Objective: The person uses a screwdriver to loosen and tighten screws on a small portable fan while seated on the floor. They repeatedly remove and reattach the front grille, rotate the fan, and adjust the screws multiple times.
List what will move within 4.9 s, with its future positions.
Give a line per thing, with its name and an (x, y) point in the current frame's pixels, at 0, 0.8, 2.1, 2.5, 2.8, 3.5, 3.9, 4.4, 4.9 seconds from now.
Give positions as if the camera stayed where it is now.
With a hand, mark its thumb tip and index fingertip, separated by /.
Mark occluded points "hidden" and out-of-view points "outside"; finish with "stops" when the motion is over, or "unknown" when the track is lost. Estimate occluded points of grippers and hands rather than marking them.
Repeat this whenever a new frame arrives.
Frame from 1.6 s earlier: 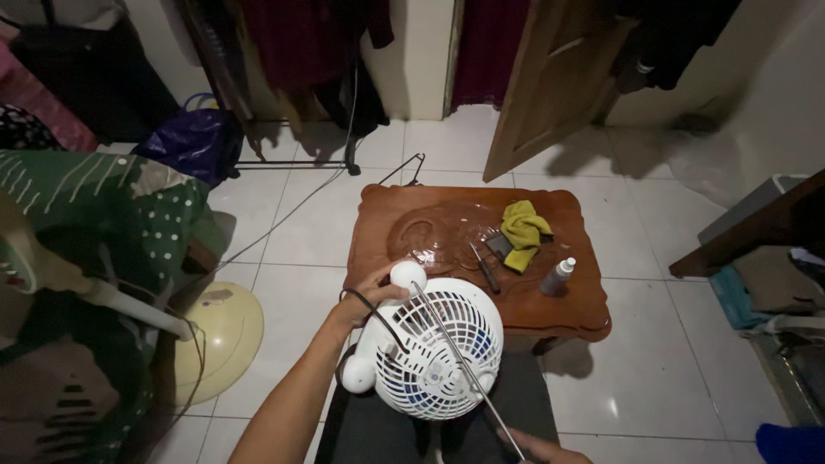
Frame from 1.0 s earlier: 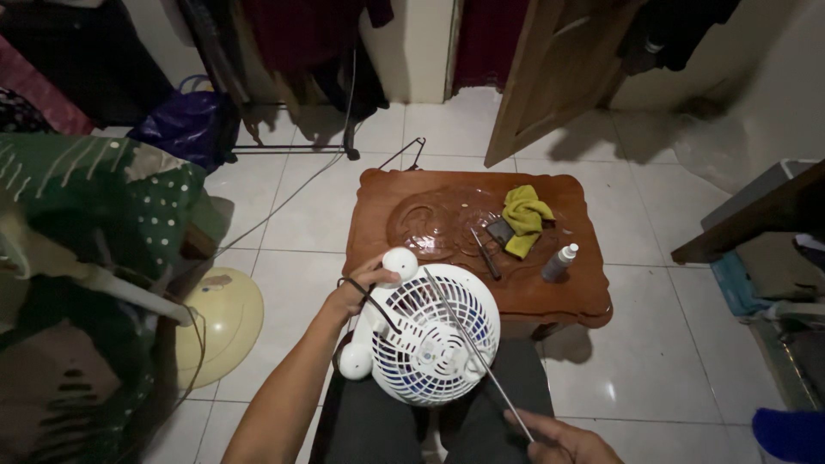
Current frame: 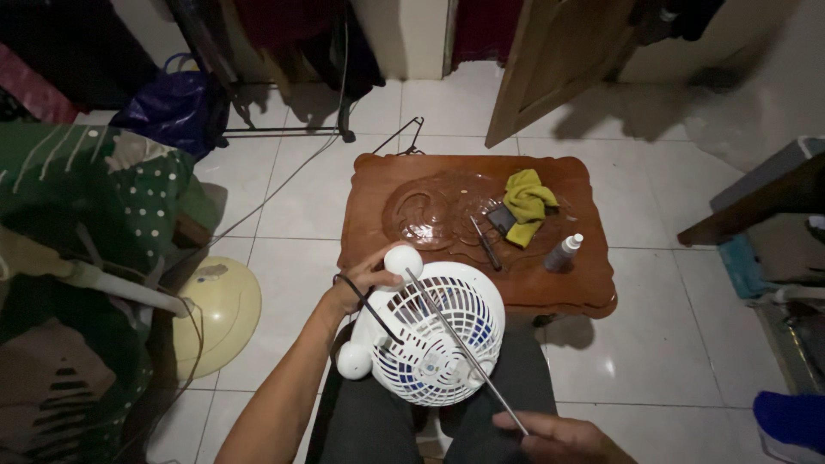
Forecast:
small blue and white portable fan: (429, 331) (430, 343) (419, 340) (425, 342) (434, 347) (439, 344) (436, 345) (435, 370) (427, 371)
long green-handled screwdriver: (481, 370) (541, 399) (572, 350) (562, 315) (571, 324) (571, 330) (568, 322) (570, 326) (552, 307)
left hand: (397, 280)/(409, 247) (420, 300)/(426, 255) (416, 304)/(413, 292) (411, 302)/(405, 293) (417, 301)/(410, 294) (390, 274)/(407, 282) (391, 277)/(406, 287) (406, 280)/(413, 298) (377, 301)/(396, 299)
right hand: (530, 444)/(511, 427) (555, 432)/(553, 437) (558, 359)/(557, 329) (701, 295)/(674, 330) (708, 316)/(688, 342) (716, 331)/(692, 346) (724, 319)/(686, 333) (712, 304)/(695, 327) (673, 286)/(669, 293)

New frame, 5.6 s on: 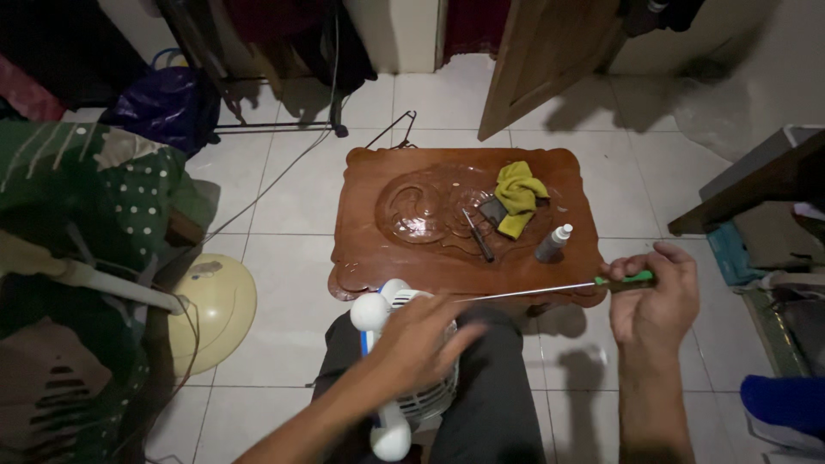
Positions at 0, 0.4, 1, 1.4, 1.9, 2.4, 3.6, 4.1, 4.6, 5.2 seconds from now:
left hand: (473, 338)/(462, 324) (632, 282)/(619, 296) (634, 294)/(623, 278) (643, 297)/(631, 282) (640, 301)/(627, 285) (633, 294)/(628, 280) (641, 306)/(630, 293) (645, 300)/(644, 280) (639, 301)/(634, 289) (637, 299)/(631, 289)
right hand: (653, 258)/(663, 244) (658, 264)/(656, 257) (654, 259)/(645, 274) (662, 272)/(650, 284) (658, 280)/(646, 282) (659, 272)/(645, 277) (671, 285)/(655, 282) (668, 279)/(651, 273) stops

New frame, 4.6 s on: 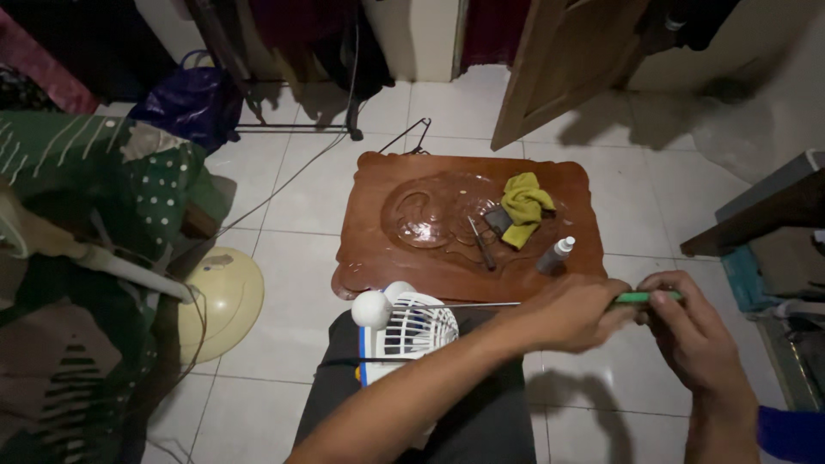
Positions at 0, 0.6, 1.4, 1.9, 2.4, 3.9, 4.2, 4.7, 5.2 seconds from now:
left hand: (628, 314)/(624, 302) (628, 313)/(623, 302) (613, 315)/(626, 301) (617, 315)/(633, 298) (609, 315)/(621, 303) (626, 315)/(614, 303) (618, 312)/(610, 292) (622, 315)/(628, 289) (622, 315)/(620, 294)
right hand: (659, 293)/(645, 287) (663, 295)/(648, 289) (658, 282)/(639, 291) (663, 288)/(642, 298) (683, 278)/(638, 292) (661, 298)/(643, 273) (659, 279)/(639, 282) stops

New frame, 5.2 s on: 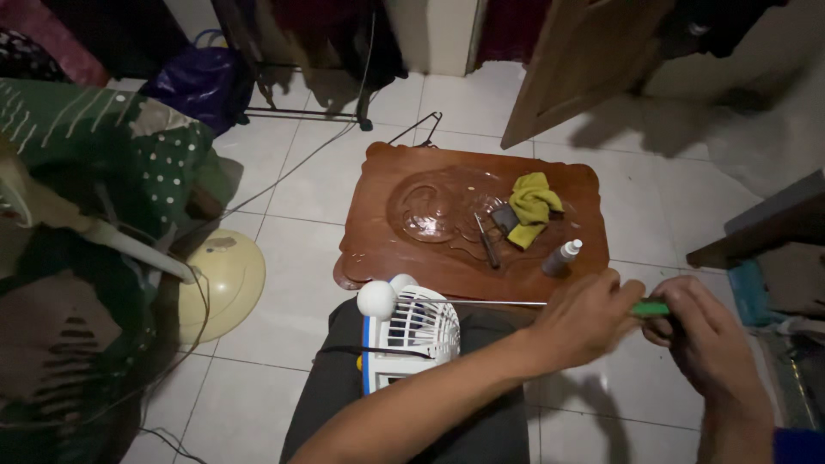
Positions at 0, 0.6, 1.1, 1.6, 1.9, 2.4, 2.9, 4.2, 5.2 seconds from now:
long green-handled screwdriver: (544, 304) (551, 303) (552, 304) (548, 304) (555, 309) (552, 307) (560, 316) stops
left hand: (638, 318)/(637, 297) (649, 321)/(645, 286) (641, 317)/(642, 294) (624, 323)/(620, 299) (601, 319)/(596, 319) (596, 315)/(599, 311) (542, 321)/(547, 319) (370, 264)/(385, 281) (378, 266)/(400, 288)
right hand: (678, 290)/(656, 300) (677, 299)/(668, 298) (688, 296)/(665, 298) (684, 298)/(668, 295) (702, 295)/(659, 306) (691, 294)/(650, 294) (689, 308)/(668, 306) (685, 295)/(640, 306) (679, 309)/(662, 294)

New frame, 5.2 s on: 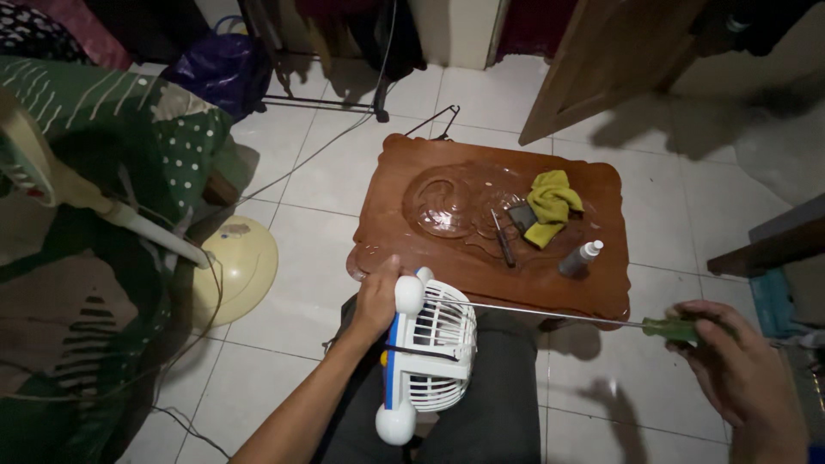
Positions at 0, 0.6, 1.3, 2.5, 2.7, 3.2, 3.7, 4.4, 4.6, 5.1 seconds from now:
small blue and white portable fan: (427, 352) (425, 352) (425, 354) (424, 343) (424, 343) (424, 343) (430, 354) (431, 353) (427, 350) (416, 329)
long green-handled screwdriver: (575, 317) (570, 308) (568, 313) (566, 314) (563, 312) (565, 308) (597, 326) (519, 267) (484, 244) (472, 249)
left hand: (392, 260)/(412, 283) (386, 263)/(405, 284) (398, 264)/(407, 282) (579, 329)/(596, 315) (587, 324)/(587, 317) (597, 328)/(608, 315) (459, 292)/(450, 265) (433, 319)/(430, 282) (437, 320)/(430, 280) (429, 294)/(418, 250)
right hand: (704, 318)/(685, 301) (739, 279)/(734, 265) (752, 289)/(722, 280) (752, 291)/(722, 298) (765, 292)/(717, 295) (720, 299)/(709, 301) (771, 341)/(761, 329) (625, 318)/(605, 310) (579, 284)/(558, 278) (543, 275)/(521, 276)

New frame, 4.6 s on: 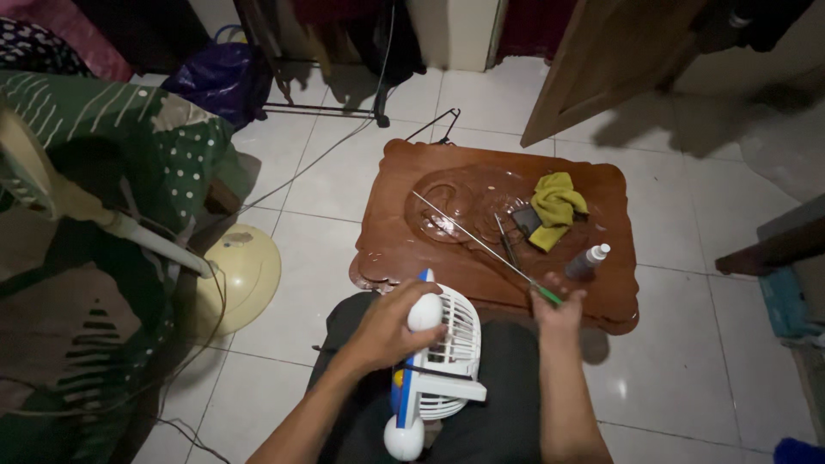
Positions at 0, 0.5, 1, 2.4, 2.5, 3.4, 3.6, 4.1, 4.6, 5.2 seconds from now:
small blue and white portable fan: (434, 361) (423, 340) (409, 310) (367, 294) (367, 293) (372, 283) (370, 287) (369, 285) (369, 292) (370, 296)
left hand: (444, 331)/(437, 289) (436, 305)/(424, 260) (421, 255)/(408, 232) (467, 276)/(458, 248) (467, 275)/(454, 259) (462, 258)/(456, 228) (433, 238)/(431, 222) (329, 230)/(328, 245) (324, 240)/(315, 252) (332, 262)/(319, 248)
right hand: (588, 289)/(566, 284) (551, 281)/(529, 282) (537, 276)/(530, 280) (471, 256)/(451, 257) (474, 257)/(451, 255) (458, 274)/(454, 242) (456, 273)/(454, 243) (457, 270)/(455, 244) (458, 266)/(454, 241) (453, 276)/(457, 251)

